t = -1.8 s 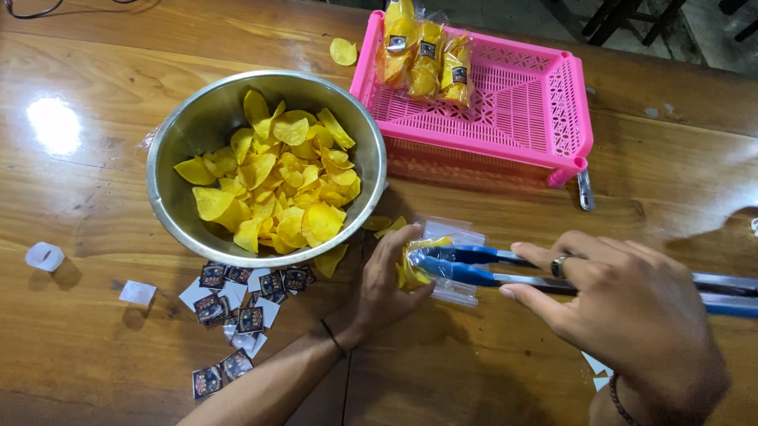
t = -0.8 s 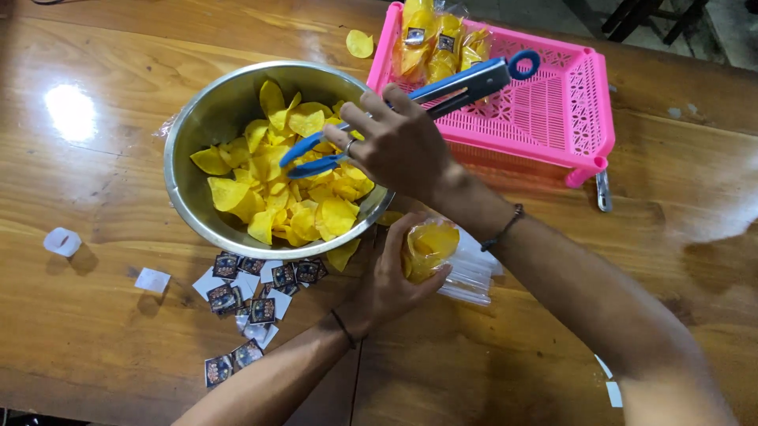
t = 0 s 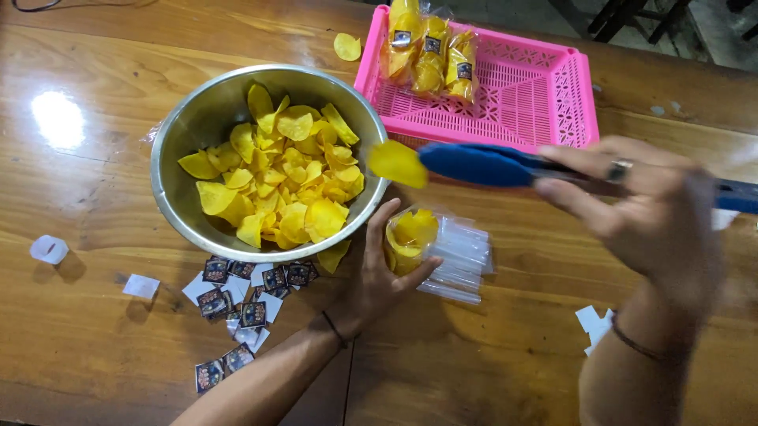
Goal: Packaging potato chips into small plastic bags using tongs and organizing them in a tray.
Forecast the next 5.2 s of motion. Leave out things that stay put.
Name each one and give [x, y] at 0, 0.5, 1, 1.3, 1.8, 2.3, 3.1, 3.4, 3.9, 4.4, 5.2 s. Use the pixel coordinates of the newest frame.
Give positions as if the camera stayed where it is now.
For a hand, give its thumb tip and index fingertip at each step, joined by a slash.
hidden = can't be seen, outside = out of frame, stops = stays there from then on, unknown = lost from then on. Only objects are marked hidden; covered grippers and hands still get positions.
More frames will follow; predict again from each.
blue-tipped metal tongs: [604, 180] [653, 222] [614, 252] [614, 269] [611, 271] [595, 277] [468, 221] [484, 221] [508, 194] [492, 188] [470, 176]
small clear plastic bag of chips: [410, 240] [409, 244] [418, 251] [422, 254] [420, 252] [425, 257] [406, 249] [411, 248] [412, 246] [414, 253] [410, 259]
oval yellow potato chip: [397, 163] [451, 223] [428, 243] [430, 250] [425, 249] hidden hidden hidden hidden hidden hidden
left hand: [435, 262]/[395, 202] [438, 265]/[400, 203] [442, 267]/[411, 214] [444, 268]/[417, 216] [438, 266]/[414, 218] [435, 268]/[432, 232] [437, 268]/[392, 203] [439, 270]/[404, 206] [438, 274]/[405, 206] [428, 269]/[413, 212] [434, 275]/[414, 225]
right hand: [538, 184]/[544, 147] [596, 226]/[604, 191] [562, 252]/[567, 222] [558, 273]/[571, 236] [552, 280]/[567, 252] [530, 281]/[569, 269] [426, 246]/[443, 237] [425, 248]/[445, 243] [460, 229]/[472, 210] [476, 198]/[460, 179] [416, 192]/[429, 140]

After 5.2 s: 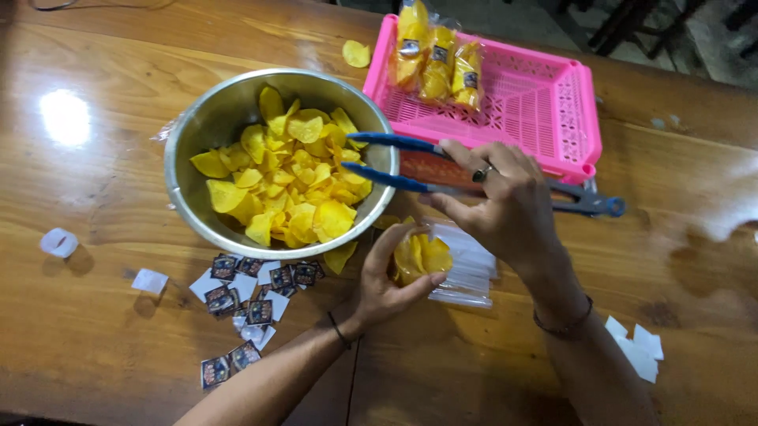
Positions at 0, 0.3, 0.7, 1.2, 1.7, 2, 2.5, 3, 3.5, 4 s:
blue-tipped metal tongs: [480, 178] [421, 109] [398, 112] [546, 223] [589, 276] [594, 280] [604, 300] [610, 300] [598, 279] [609, 262]
pointed yellow potato chip: [253, 142] [253, 142] [259, 131] [400, 185] [442, 237] [432, 251] [433, 239] [457, 229] [440, 256] [441, 257]
left hand: [442, 274]/[423, 225] [437, 275]/[420, 231] [436, 271]/[417, 229] [438, 267]/[409, 222] [445, 273]/[417, 225] [445, 273]/[417, 225] [445, 269]/[408, 221] [446, 271]/[406, 219] [444, 278]/[419, 231] [454, 295]/[426, 233]
right hand: [426, 192]/[440, 142] [353, 140]/[340, 99] [333, 138]/[328, 106] [512, 232]/[513, 194] [559, 287]/[565, 245] [550, 295]/[552, 251] [556, 296]/[561, 260] [573, 297]/[582, 260] [556, 292]/[554, 251] [561, 274]/[556, 235]

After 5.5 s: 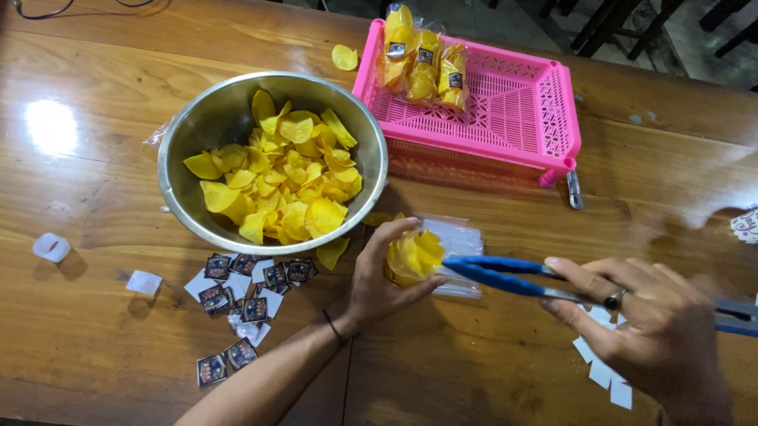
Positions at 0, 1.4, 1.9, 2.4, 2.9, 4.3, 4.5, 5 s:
blue-tipped metal tongs: [604, 293] [590, 261] [483, 262] [479, 221] [419, 134] [491, 159] [520, 169] [512, 171]
small clear plastic bag of chips: [412, 257] [409, 258] [408, 267] [412, 251] [414, 257] [402, 242] [402, 239] [407, 247]
rounded yellow potato chip: hidden hidden hidden hidden hidden [360, 146] [379, 181] [390, 201]
left hand: [441, 281]/[414, 224] [441, 275]/[419, 225] [440, 281]/[406, 219] [438, 271]/[412, 215] [436, 275]/[414, 223] [427, 261]/[397, 211] [428, 258]/[402, 214] [429, 270]/[416, 214]
right hand: [551, 300]/[551, 267] [527, 277]/[534, 236] [440, 272]/[441, 249] [441, 231]/[448, 226] [351, 156]/[373, 107] [453, 175]/[469, 136] [488, 198]/[493, 147] [489, 198]/[486, 153]

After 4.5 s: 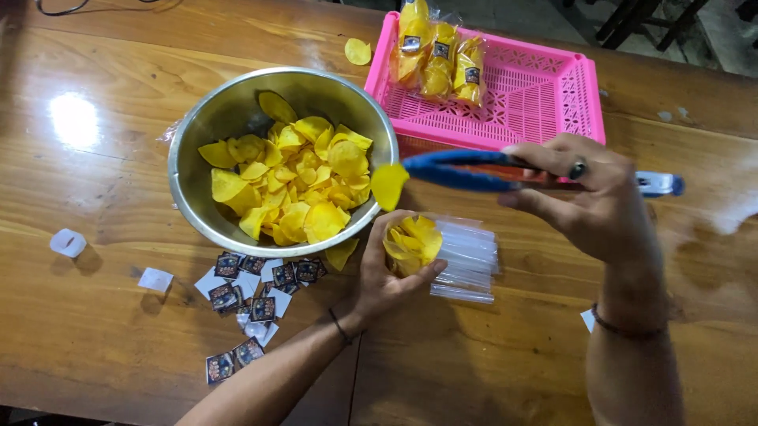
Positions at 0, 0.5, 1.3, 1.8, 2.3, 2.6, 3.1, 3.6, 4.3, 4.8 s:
blue-tipped metal tongs: [539, 174] [530, 176] [517, 183] [538, 188] [532, 196] [551, 188] [614, 248] [625, 258] [633, 258] [618, 254]
small clear plastic bag of chips: [412, 245] [416, 253] [427, 261] [438, 279] [431, 267] [421, 252] [419, 246] [426, 251] [422, 246] [429, 251]
rounded yellow potato chip: [388, 185] [400, 205] [425, 232] [444, 257] [432, 254] [423, 240] [429, 241] [440, 255] [432, 249] [441, 255]
left hand: [438, 265]/[412, 219] [440, 279]/[427, 219] [445, 293]/[436, 222] [454, 314]/[455, 247] [449, 297]/[440, 233] [444, 274]/[421, 219] [442, 258]/[417, 216] [433, 266]/[418, 215] [429, 260]/[411, 214] [427, 266]/[426, 219]
right hand: [504, 204]/[511, 151] [504, 204]/[503, 156] [500, 208]/[491, 170] [527, 217]/[513, 186] [519, 231]/[501, 189] [534, 220]/[518, 164] [559, 258]/[545, 225] [566, 268]/[565, 234] [568, 269]/[562, 237] [553, 267]/[560, 231]

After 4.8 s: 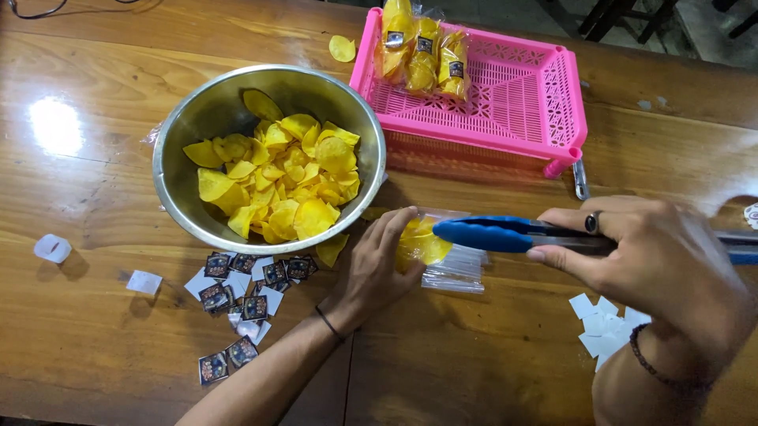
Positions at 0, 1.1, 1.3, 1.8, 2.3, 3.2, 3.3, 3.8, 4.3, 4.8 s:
blue-tipped metal tongs: [602, 240] [608, 176] [605, 181] [606, 182] [600, 150] [593, 138] [595, 147] [610, 163] [604, 162] [581, 147]
small clear plastic bag of chips: [419, 244] [410, 252] [411, 257] [413, 265] [418, 272] [421, 272] [417, 269] [418, 267] [417, 268] [423, 275]
left hand: [418, 259]/[416, 212] [436, 275]/[415, 208] [438, 280]/[419, 210] [436, 284]/[427, 218] [431, 298]/[437, 228] [443, 294]/[433, 216] [441, 291]/[429, 212] [441, 287]/[427, 211] [440, 283]/[425, 212] [443, 291]/[433, 218]
right hand: [539, 255]/[546, 221] [541, 203]/[534, 150] [545, 204]/[518, 163] [527, 216]/[490, 188] [547, 169]/[480, 193] [527, 166]/[467, 191] [538, 160]/[470, 183] [538, 170]/[483, 187] [522, 205]/[485, 184] [510, 202]/[490, 207]

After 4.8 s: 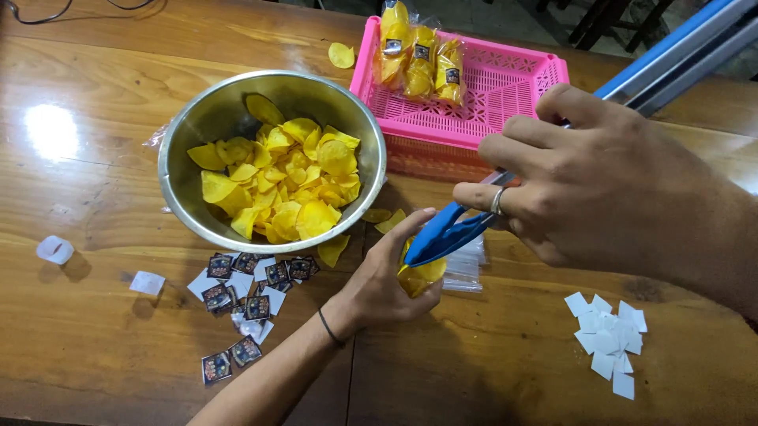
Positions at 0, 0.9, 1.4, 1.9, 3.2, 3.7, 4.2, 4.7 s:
blue-tipped metal tongs: [568, 142] [583, 155] [606, 183] [543, 191] [502, 246] [495, 247] [509, 256] [484, 224]
small clear plastic bag of chips: [422, 270] [430, 276] [435, 272] [414, 253] [404, 242] [406, 243] [404, 245] [415, 249]
left hand: [441, 285]/[430, 213] [451, 281]/[444, 212] [460, 272]/[446, 210] [458, 261]/[415, 192] [437, 248]/[401, 204] [436, 248]/[411, 209] [435, 248]/[410, 221] [442, 266]/[415, 211]
right hand: [504, 196]/[485, 201] [504, 225]/[479, 204] [511, 237]/[477, 212] [494, 211]/[500, 197] [441, 251]/[454, 209] [432, 248]/[442, 210] [436, 252]/[441, 209] [437, 245]/[447, 235]

